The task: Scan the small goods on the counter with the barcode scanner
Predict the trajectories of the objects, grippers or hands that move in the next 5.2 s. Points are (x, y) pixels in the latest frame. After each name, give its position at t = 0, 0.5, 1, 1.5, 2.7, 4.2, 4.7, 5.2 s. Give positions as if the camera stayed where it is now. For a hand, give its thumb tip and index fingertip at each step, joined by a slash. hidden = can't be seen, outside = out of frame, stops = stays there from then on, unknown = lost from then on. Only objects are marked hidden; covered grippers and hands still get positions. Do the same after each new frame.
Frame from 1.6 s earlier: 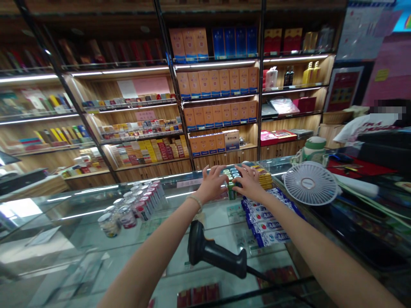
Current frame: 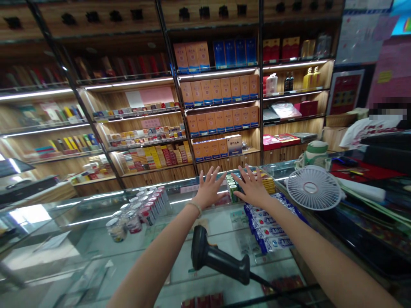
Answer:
small pink candy tin: hidden hidden hidden hidden (145, 219) (184, 201) (202, 196) (208, 200)
left hand: (228, 194)/(226, 174) (217, 193)/(215, 174) (189, 198)/(187, 180) (146, 210)/(146, 192) (142, 225)/(142, 217) (182, 205)/(182, 197) (199, 205)/(198, 198) (197, 207)/(197, 202)
right hand: (234, 192)/(232, 174) (230, 192)/(227, 176) (214, 193)/(210, 179) (178, 204)/(174, 188) (152, 225)/(146, 211) (188, 201)/(189, 197) (211, 193)/(211, 191) (219, 199)/(218, 194)

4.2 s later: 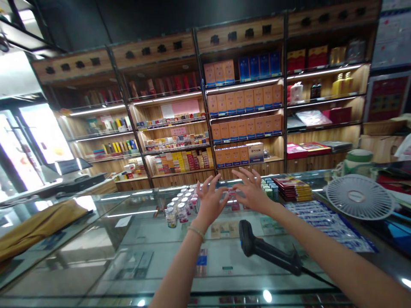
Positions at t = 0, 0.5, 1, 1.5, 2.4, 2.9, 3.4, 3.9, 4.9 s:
black handheld barcode scanner: (265, 249) (265, 249) (265, 249) (265, 249) (257, 236) (265, 233) (265, 232) (256, 236) (263, 250)
small pink candy tin: (231, 193) (244, 192) (249, 195) (242, 195) (245, 196) stops
left hand: (229, 197)/(228, 190) (241, 199)/(239, 193) (240, 201)/(240, 196) (236, 201)/(235, 196) stops
right hand: (234, 194)/(234, 191) (255, 189)/(253, 187) (259, 195)/(257, 192) (255, 207)/(252, 192) (261, 249)/(258, 236) (270, 247)/(268, 231) (272, 247)/(269, 231) (262, 245)/(257, 230) (261, 212)/(260, 199)

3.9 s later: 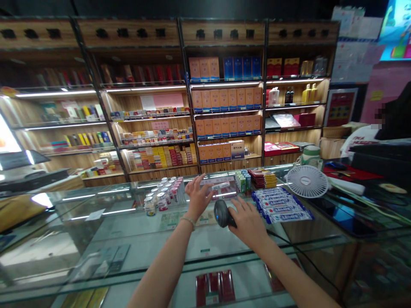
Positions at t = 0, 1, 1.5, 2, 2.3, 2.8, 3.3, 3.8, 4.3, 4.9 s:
black handheld barcode scanner: (227, 217) (232, 229) stops
small pink candy tin: (221, 187) (221, 185) (218, 183) (217, 185) (216, 186) (220, 187) (223, 182) (228, 177) (230, 180) (232, 178)
left hand: (213, 191)/(212, 187) (213, 190)/(213, 186) (213, 189)/(212, 185) (216, 192)/(214, 189) (216, 191)/(214, 189) (217, 186)/(216, 180) (222, 178)/(220, 176) (228, 174)/(227, 173) (229, 176)/(228, 175) (228, 181)/(228, 172)
right hand: (231, 223)/(229, 211) (233, 197)/(233, 186) (229, 186)/(227, 178) (221, 178)/(219, 176) (220, 179)/(219, 177) (222, 183)/(222, 181) (225, 177)/(226, 175) (230, 173)/(231, 172) (232, 174)/(232, 174) (233, 168)/(232, 172)

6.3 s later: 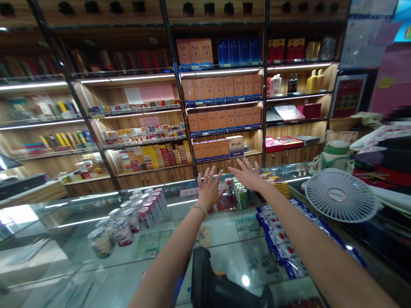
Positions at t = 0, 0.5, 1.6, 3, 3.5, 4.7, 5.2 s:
small pink candy tin: hidden hidden (140, 221) (157, 213) (190, 200) (212, 201) (202, 198)
left hand: (225, 189)/(222, 172) (195, 182)/(191, 166) (131, 222)/(136, 210) (156, 216)/(155, 211) (188, 204)/(187, 194) (198, 209)/(199, 202) (191, 207)/(192, 200)
right hand: (232, 171)/(229, 168) (219, 168)/(216, 160) (150, 217)/(146, 206) (160, 214)/(165, 208) (196, 198)/(196, 194) (228, 201)/(224, 191) outside/(209, 253)

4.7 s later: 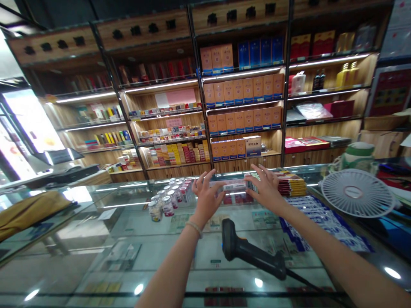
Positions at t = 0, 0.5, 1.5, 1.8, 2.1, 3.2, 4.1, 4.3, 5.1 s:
black handheld barcode scanner: (249, 252) (249, 252) (256, 222) (255, 220) (242, 227) (249, 247) stops
small pink candy tin: (235, 186) (227, 183) (227, 184) (227, 183) (227, 184) (227, 183) (231, 187) (234, 185) (244, 174)
left hand: (224, 191)/(225, 186) (219, 189)/(219, 184) (217, 188)/(217, 184) (218, 189)/(218, 184) (218, 189)/(218, 184) (218, 189)/(218, 184) (225, 194)/(225, 188) (229, 190)/(227, 179) (243, 170)/(240, 169)
right hand: (248, 187)/(245, 180) (232, 253)/(234, 221) (256, 237)/(251, 218) (257, 236)/(251, 216) (248, 238)/(244, 226) (239, 186)/(236, 175) (239, 184)/(238, 182) (242, 181)/(242, 180) (245, 169)/(247, 169)

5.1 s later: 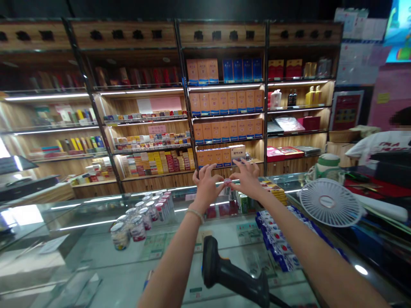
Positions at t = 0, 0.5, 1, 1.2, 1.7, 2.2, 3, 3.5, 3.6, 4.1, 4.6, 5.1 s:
small pink candy tin: (227, 188) (230, 194) (232, 195) stops
left hand: (226, 183)/(223, 182) (228, 192)/(226, 191) (229, 194)/(228, 191) (226, 198)/(228, 188) (228, 198)/(229, 189) (229, 197)/(230, 188) (207, 193)/(206, 178) (158, 197)/(159, 187) (153, 201)/(155, 192) (147, 216)/(155, 207) (150, 217)/(156, 214) (151, 217)/(153, 216)
right hand: (229, 182)/(231, 182) (231, 191)/(233, 190) (233, 192)/(234, 189) (236, 190)/(234, 187) (237, 191)/(234, 190) (236, 190)/(235, 188) (229, 184)/(226, 174) (196, 190)/(193, 181) (188, 193)/(185, 184) (165, 214)/(160, 203) (164, 217)/(162, 211) (158, 218)/(160, 211)

